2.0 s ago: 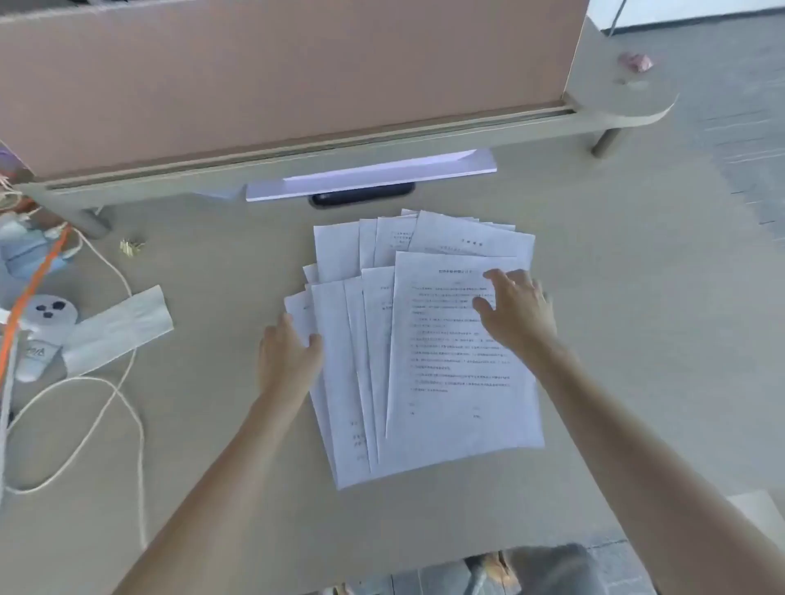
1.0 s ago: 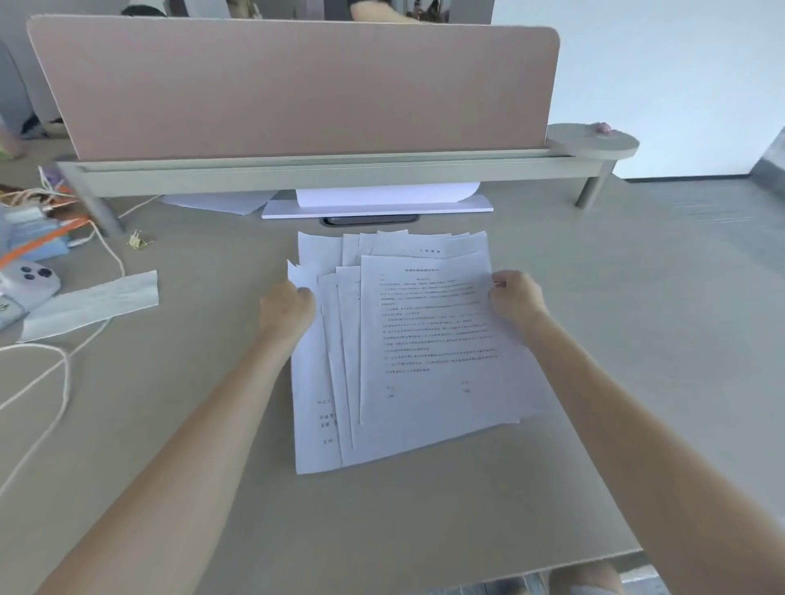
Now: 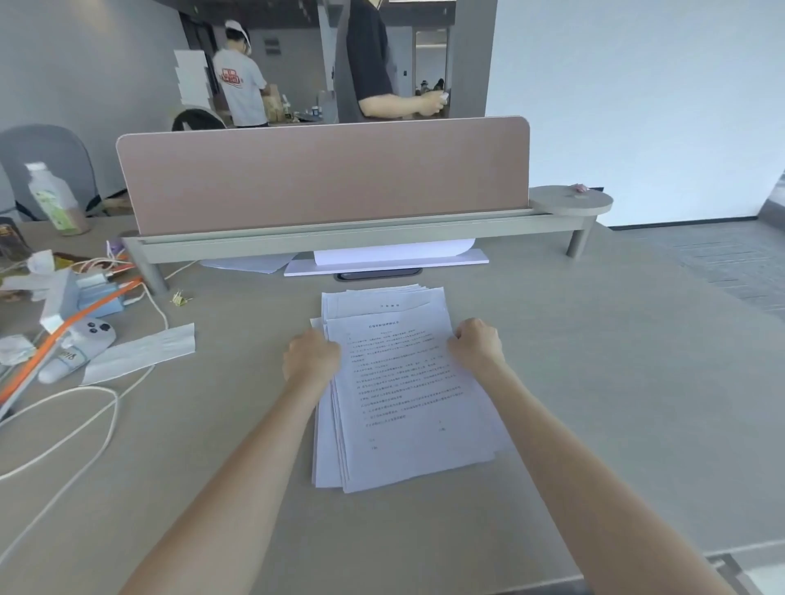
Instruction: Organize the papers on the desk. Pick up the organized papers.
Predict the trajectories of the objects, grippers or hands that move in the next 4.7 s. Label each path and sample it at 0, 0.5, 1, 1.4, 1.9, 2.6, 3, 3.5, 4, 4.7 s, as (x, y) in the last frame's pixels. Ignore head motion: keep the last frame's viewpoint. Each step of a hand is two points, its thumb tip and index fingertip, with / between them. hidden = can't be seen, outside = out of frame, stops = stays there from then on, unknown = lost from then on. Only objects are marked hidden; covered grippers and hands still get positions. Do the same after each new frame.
stack of printed white papers: (402, 383) (396, 381) (397, 335) (381, 219) (375, 242) (386, 260) (383, 270) (390, 262) (394, 264) (458, 290)
left hand: (321, 349)/(325, 357) (341, 342)/(340, 342) (351, 323)/(356, 322) (333, 247)/(334, 240) (331, 239)/(330, 233) (349, 252)/(349, 250) (354, 269)/(353, 261) (366, 284)/(366, 277) (373, 299)/(373, 294) (428, 296)/(429, 299)
right hand: (468, 346)/(468, 345) (437, 343)/(437, 343) (446, 319)/(440, 305) (448, 236)/(444, 228) (437, 214)/(445, 191) (436, 187)/(471, 121) (437, 192)/(430, 157) (440, 252)/(444, 248) (456, 292)/(460, 307) (516, 307)/(507, 306)

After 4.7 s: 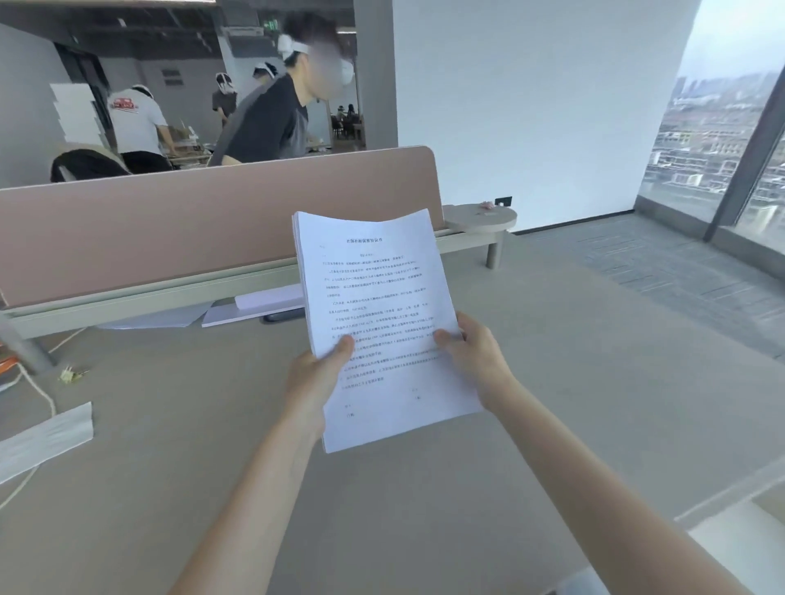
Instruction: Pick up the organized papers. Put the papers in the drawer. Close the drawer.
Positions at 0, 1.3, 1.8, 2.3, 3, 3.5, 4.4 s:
stack of printed white papers: (383, 325) outside outside outside outside outside outside
light gray wooden drawer: (742, 552) (742, 552) (742, 552) (742, 552) (742, 552) outside outside
left hand: (353, 335)/(356, 338) outside outside outside outside outside (731, 475)/(769, 432)
right hand: (441, 333)/(433, 332) outside outside outside outside outside outside

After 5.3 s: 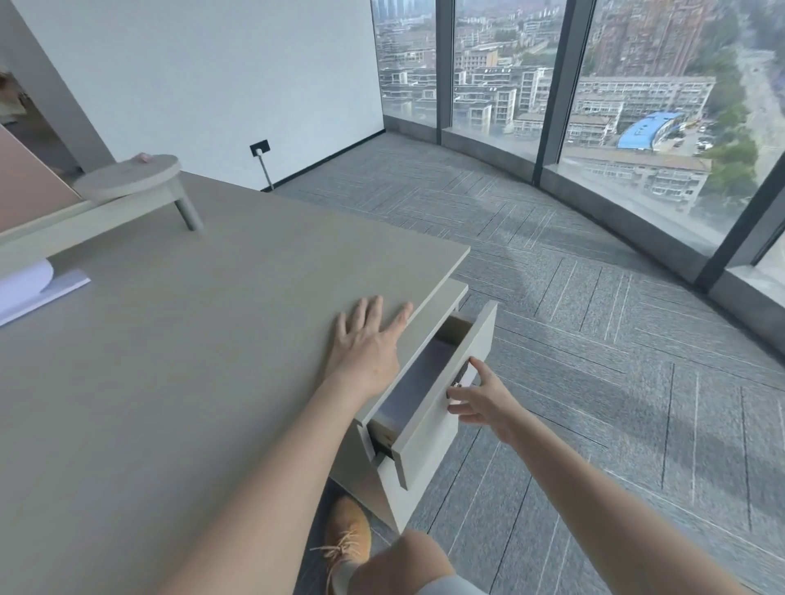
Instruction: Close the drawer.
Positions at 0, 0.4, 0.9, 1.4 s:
light gray wooden drawer: (429, 386) (420, 379) (419, 363) (418, 355)
right hand: (446, 392)/(466, 357) (420, 380)/(442, 349) (410, 375)/(430, 355) (414, 362)/(426, 345)

